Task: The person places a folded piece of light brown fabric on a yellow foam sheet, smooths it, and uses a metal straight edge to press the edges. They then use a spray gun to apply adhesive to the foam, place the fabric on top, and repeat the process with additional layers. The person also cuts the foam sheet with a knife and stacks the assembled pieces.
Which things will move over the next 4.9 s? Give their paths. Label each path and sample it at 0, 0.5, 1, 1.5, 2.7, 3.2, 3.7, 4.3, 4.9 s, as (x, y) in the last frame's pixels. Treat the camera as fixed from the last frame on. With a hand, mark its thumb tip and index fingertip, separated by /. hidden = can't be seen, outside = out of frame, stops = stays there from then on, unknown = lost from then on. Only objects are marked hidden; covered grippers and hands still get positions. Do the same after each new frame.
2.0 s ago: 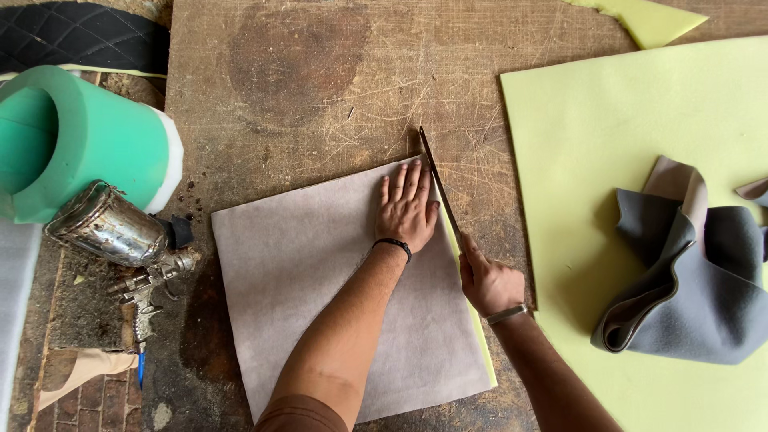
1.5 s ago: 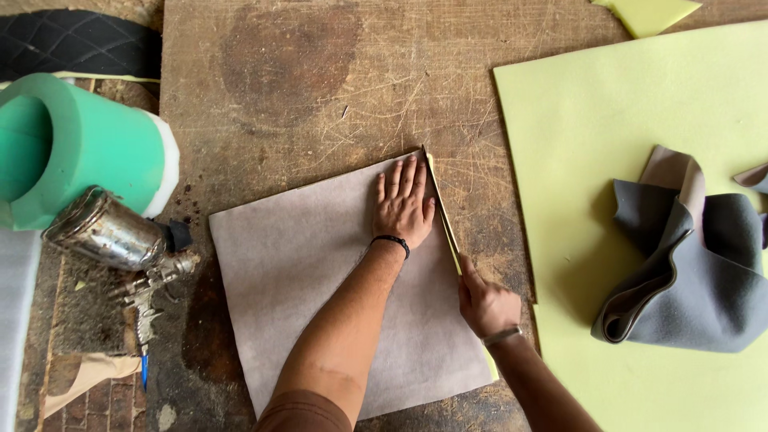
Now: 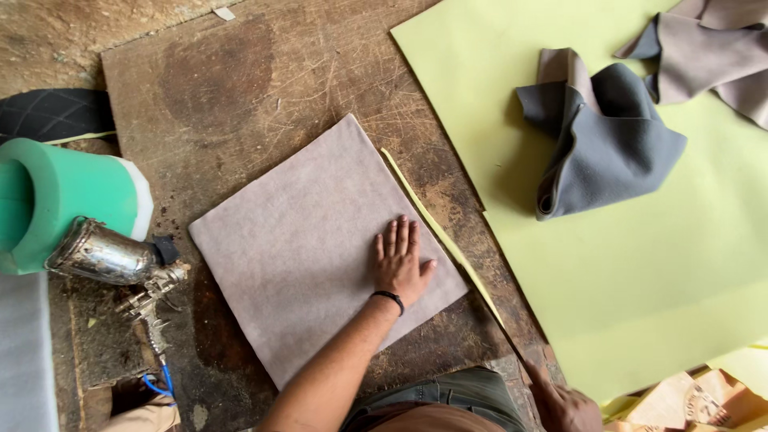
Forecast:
long metal knife: (510, 342) (464, 221) (438, 216) (412, 211) (534, 236) stops
light brown fabric square with grey back: (329, 246) (341, 243) (339, 262) (339, 260) (421, 263) (459, 258) stops
thin yellow foam strip: (444, 238) (442, 208) hidden hidden hidden hidden hidden hidden hidden
metal spray gun: (130, 266) (130, 266) (130, 266) (130, 266) (130, 266) (130, 266) (130, 266) (167, 274) (295, 235)
blue air hose: (156, 386) (156, 386) (156, 386) (156, 386) (156, 386) (156, 386) (156, 386) (176, 426) outside
left hand: (431, 258)/(410, 219) (364, 279)/(356, 247) (286, 305)/(269, 278) (257, 316)/(239, 310) (431, 297)/(424, 279) (434, 355)/(427, 337) (305, 400)/(298, 389) (189, 337)/(187, 349) (330, 347)/(318, 338)
right hand: (528, 381)/(528, 353) (488, 267)/(500, 255) (657, 352)/(659, 346) (433, 254)/(445, 254) (492, 278)/(491, 265) (488, 270)/(493, 246) (378, 362)/(371, 351) (369, 356)/(375, 350) (274, 346)/(292, 278)

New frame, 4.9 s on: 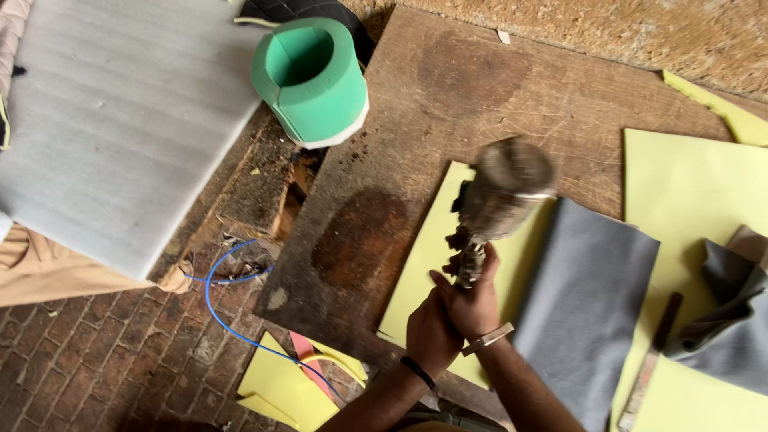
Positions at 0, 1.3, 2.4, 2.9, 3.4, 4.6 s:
metal spray gun: (494, 210) (612, 192) (499, 318) (609, 260) (578, 259) (546, 247)
blue air hose: (218, 318) outside outside (324, 427) (322, 394) (309, 408)
left hand: (461, 309)/(452, 296) outside outside outside outside (495, 407)/(480, 358)
right hand: (436, 274)/(484, 237) (591, 245)/(592, 244) (523, 380)/(509, 349) (596, 335)/(591, 308) (578, 327)/(575, 304) (517, 298)/(529, 271)

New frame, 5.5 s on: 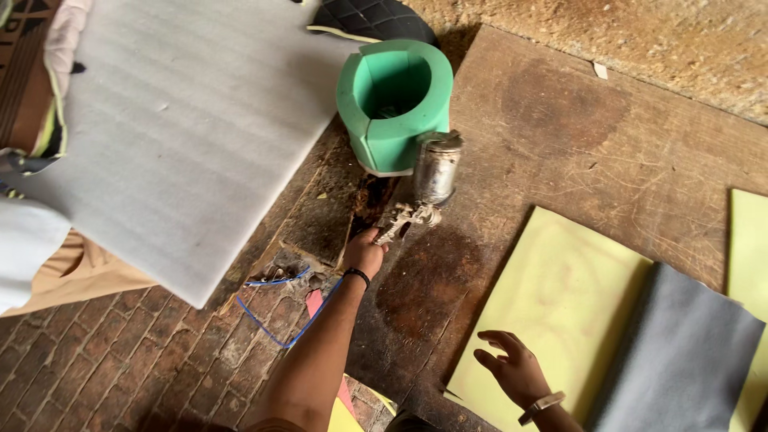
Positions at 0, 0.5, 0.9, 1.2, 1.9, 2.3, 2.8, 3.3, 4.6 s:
light brown fabric square with grey back: (684, 360) (684, 360) (684, 360) (670, 395) outside (672, 413) (600, 379) (608, 367) (615, 351)
metal spray gun: (426, 192) (426, 191) (412, 181) stops
blue air hose: (270, 332) (256, 289) (262, 285) stops
left hand: (379, 243)/(375, 228) (381, 254)/(370, 223) (497, 329)/(507, 310) (617, 427)/(629, 415) outside (567, 413)/(547, 408) (460, 386)/(450, 381) (457, 378)/(449, 381) (632, 314)/(630, 275)
right hand: (475, 349)/(478, 333) (630, 406)/(638, 396) outside outside outside/(743, 346) (740, 340)/(718, 327) (641, 298)/(631, 293) (623, 287)/(614, 283) (571, 267)/(558, 266)

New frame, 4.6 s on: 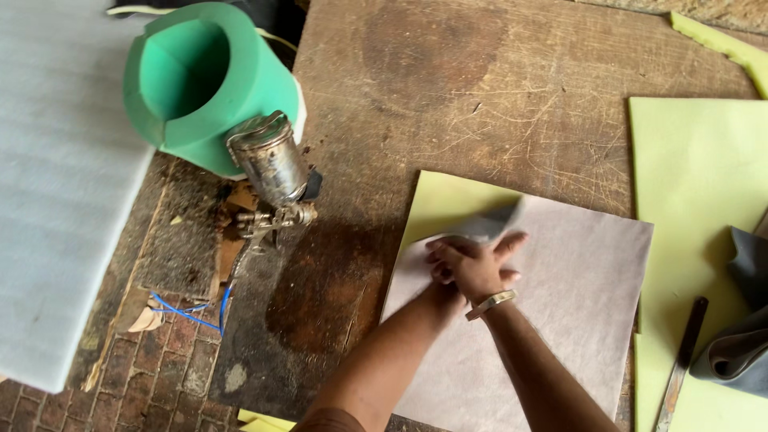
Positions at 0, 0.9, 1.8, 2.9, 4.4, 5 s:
light brown fabric square with grey back: (522, 312) (497, 303) (497, 303) (450, 310) (459, 322) (459, 322)
metal spray gun: (271, 190) (271, 190) (271, 190) (279, 190) (731, 320) outside
blue air hose: (192, 316) (192, 316) (192, 316) (192, 316) (241, 431) outside
left hand: (521, 275)/(520, 228) (471, 197)/(464, 157) (516, 401)/(498, 351) (268, 268)/(232, 245) outside outside
right hand: (451, 237)/(444, 236) (451, 340)/(450, 292) (584, 427)/(598, 405) (421, 398)/(421, 350) (681, 393)/(676, 380) outside

